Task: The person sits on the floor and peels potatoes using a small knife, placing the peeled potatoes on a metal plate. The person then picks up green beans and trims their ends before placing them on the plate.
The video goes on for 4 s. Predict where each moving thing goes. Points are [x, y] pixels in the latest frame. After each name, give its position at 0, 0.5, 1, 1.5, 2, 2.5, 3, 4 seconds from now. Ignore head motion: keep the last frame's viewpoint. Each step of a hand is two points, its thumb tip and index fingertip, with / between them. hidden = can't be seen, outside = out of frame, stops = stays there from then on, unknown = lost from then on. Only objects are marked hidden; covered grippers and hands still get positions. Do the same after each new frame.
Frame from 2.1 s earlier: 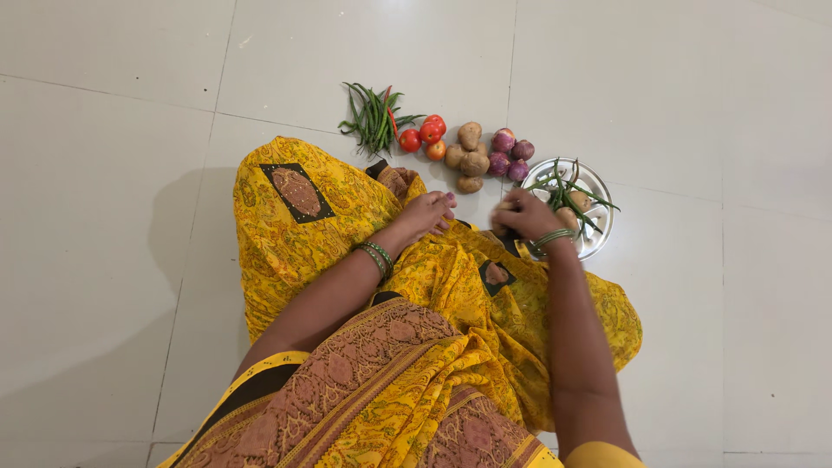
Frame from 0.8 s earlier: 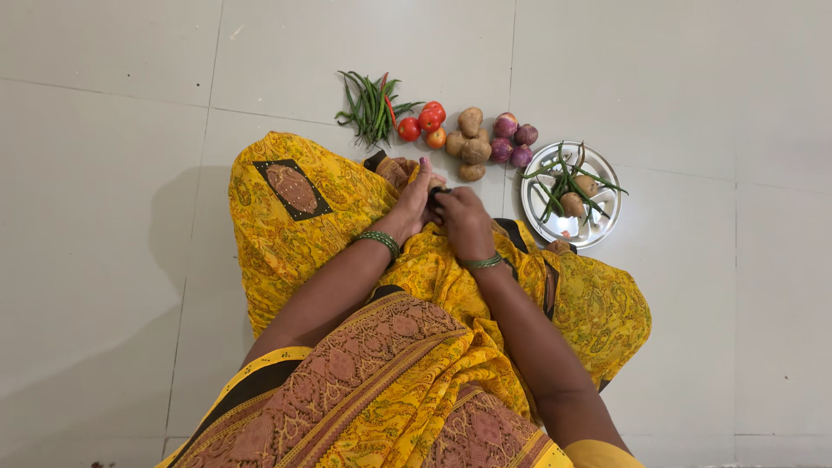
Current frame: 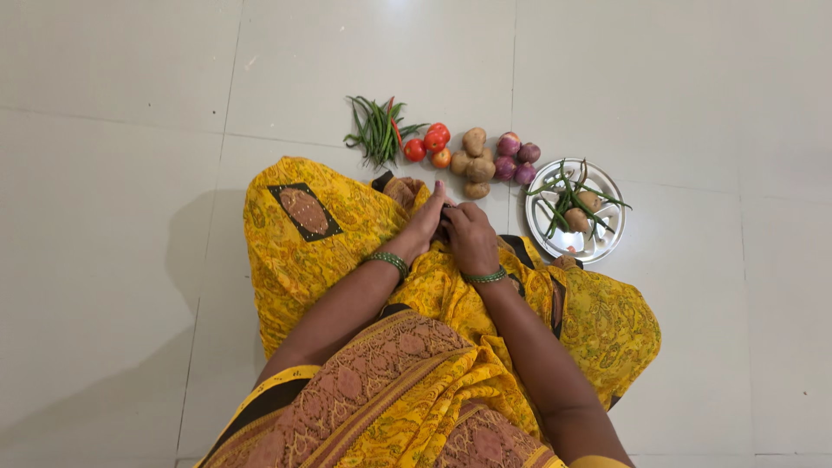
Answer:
small black cloth: [445, 217] [447, 210] [450, 211] [460, 216] [457, 217] [447, 212] [442, 206] [461, 213]
left hand: [438, 181]/[457, 204] [433, 183]/[447, 200] [433, 185]/[445, 202] [439, 185]/[452, 206] [448, 197]/[458, 211] [427, 188]/[437, 203] [426, 182]/[435, 201] [440, 190]/[444, 208]
right hand: [446, 222]/[448, 210] [452, 222]/[454, 212] [452, 221]/[457, 212] [461, 218]/[460, 219] [461, 214]/[458, 217] [449, 218]/[452, 211] [446, 218]/[449, 205] [460, 222]/[462, 213]

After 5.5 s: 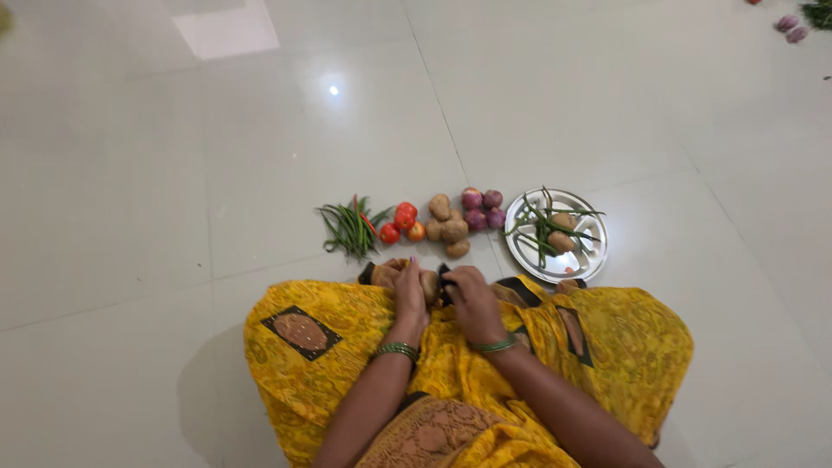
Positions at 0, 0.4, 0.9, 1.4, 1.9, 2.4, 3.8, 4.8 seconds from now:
small black cloth: [445, 279] [443, 279] [436, 280] [429, 271] [434, 284] [434, 301] [429, 278] [434, 281]
right hand: [449, 287]/[449, 277] [447, 282]/[444, 273] [440, 285]/[437, 276] [436, 286]/[430, 275] [435, 293]/[434, 282] [431, 305]/[434, 293] [432, 289]/[430, 281] [435, 282]/[436, 276]

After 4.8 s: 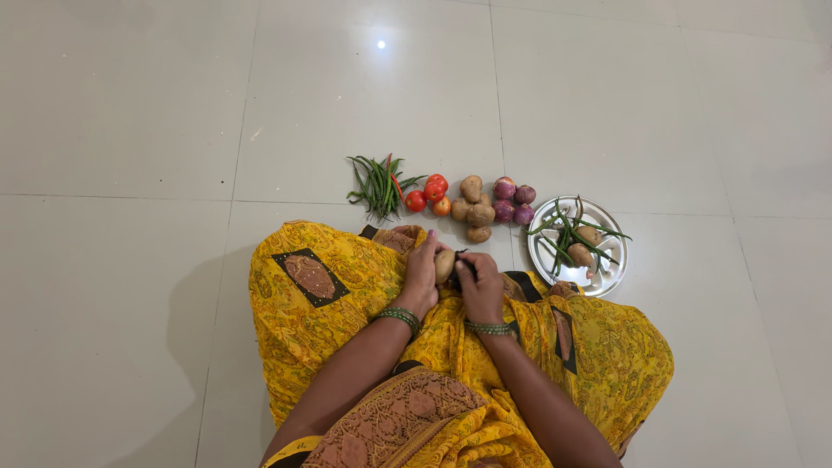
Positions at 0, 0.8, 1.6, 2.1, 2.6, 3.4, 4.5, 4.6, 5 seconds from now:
right hand: [460, 262]/[462, 257] [455, 268]/[460, 263] [452, 273]/[455, 265] [463, 265]/[457, 263] [451, 273]/[454, 260] [456, 279]/[450, 258] [460, 268]/[461, 253] [459, 271]/[460, 256] [454, 280]/[450, 263]

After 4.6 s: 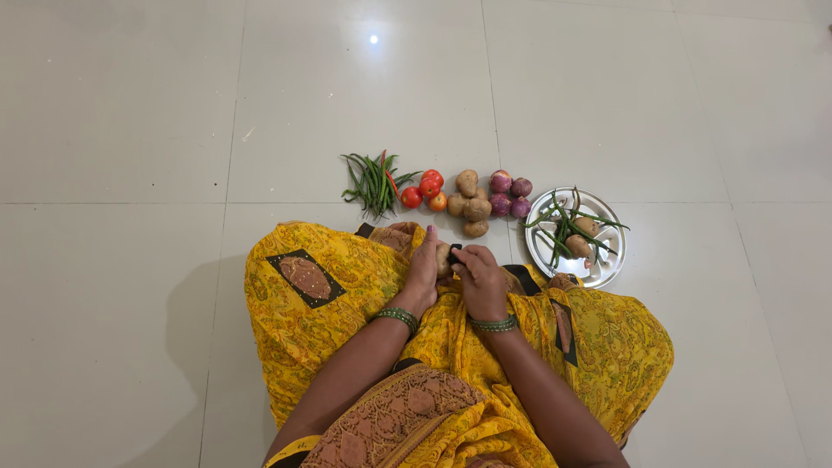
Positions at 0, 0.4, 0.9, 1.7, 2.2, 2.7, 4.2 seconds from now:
small black cloth: [455, 254] [446, 260] [449, 270] [458, 259] [466, 250] [451, 252] [448, 262]
right hand: [455, 266]/[456, 251] [450, 276]/[446, 258] [447, 276]/[449, 261] [453, 265]/[457, 254] [466, 252]/[467, 244] [450, 268]/[451, 257] [451, 267]/[449, 255]

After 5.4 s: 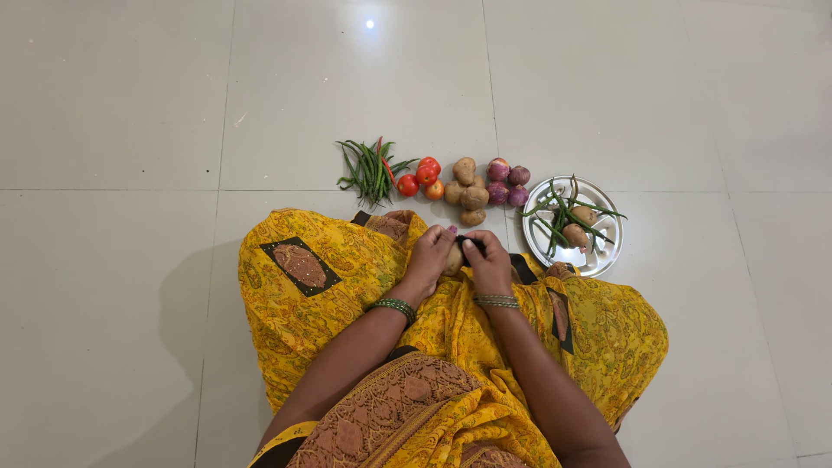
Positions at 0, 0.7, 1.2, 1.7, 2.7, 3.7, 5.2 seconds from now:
light brown potato: [452, 257] [452, 257] [449, 260] [443, 244] [444, 254] [443, 248] [441, 244]
small black cloth: [465, 246] [467, 247] [461, 251] [449, 254] [454, 247] [460, 251] [442, 259]
left hand: [452, 228]/[452, 242] [451, 227]/[448, 244] [448, 226]/[449, 242] [430, 220]/[442, 233] [437, 220]/[448, 243] [428, 217]/[443, 232] [424, 219]/[441, 233]
right hand: [464, 242]/[464, 239] [464, 244]/[463, 242] [455, 251]/[459, 245] [445, 262]/[448, 255] [455, 252]/[455, 241] [458, 251]/[459, 244] [441, 264]/[445, 255]

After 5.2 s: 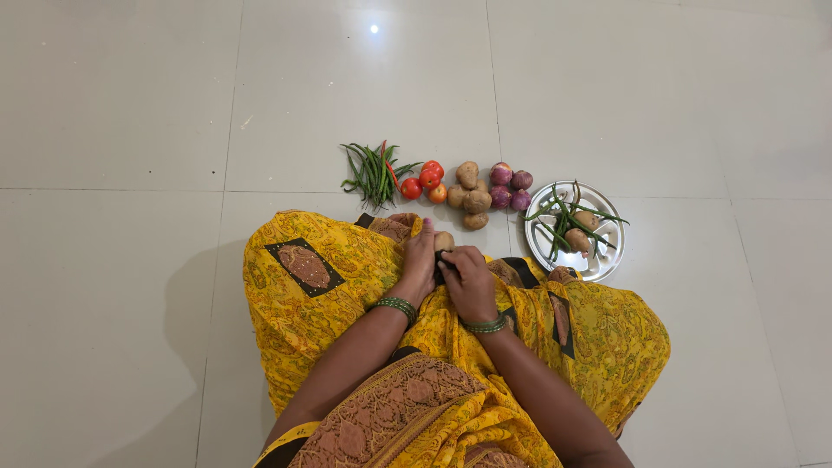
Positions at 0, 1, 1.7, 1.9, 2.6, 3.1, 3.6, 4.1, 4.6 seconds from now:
light brown potato: [442, 244] [451, 253] [492, 236] [493, 228] [498, 218] stops
small black cloth: [443, 260] [471, 245] [496, 253] [500, 244] [496, 235] [495, 233] [533, 220] [562, 236] [551, 238]
left hand: [426, 219]/[442, 234] [441, 225]/[451, 241] [466, 246]/[461, 259] [476, 264]/[468, 265] [473, 262]/[465, 262] [474, 262]/[465, 260] [472, 270]/[462, 270] [475, 279]/[459, 288] [479, 285]/[466, 288]
right hand: [442, 265]/[447, 255] [467, 243]/[468, 241] [489, 233]/[501, 229] [490, 222]/[508, 219] [497, 209]/[510, 215] [499, 213]/[507, 214] [537, 206]/[544, 204] [568, 218]/[575, 212] [562, 225]/[564, 220]

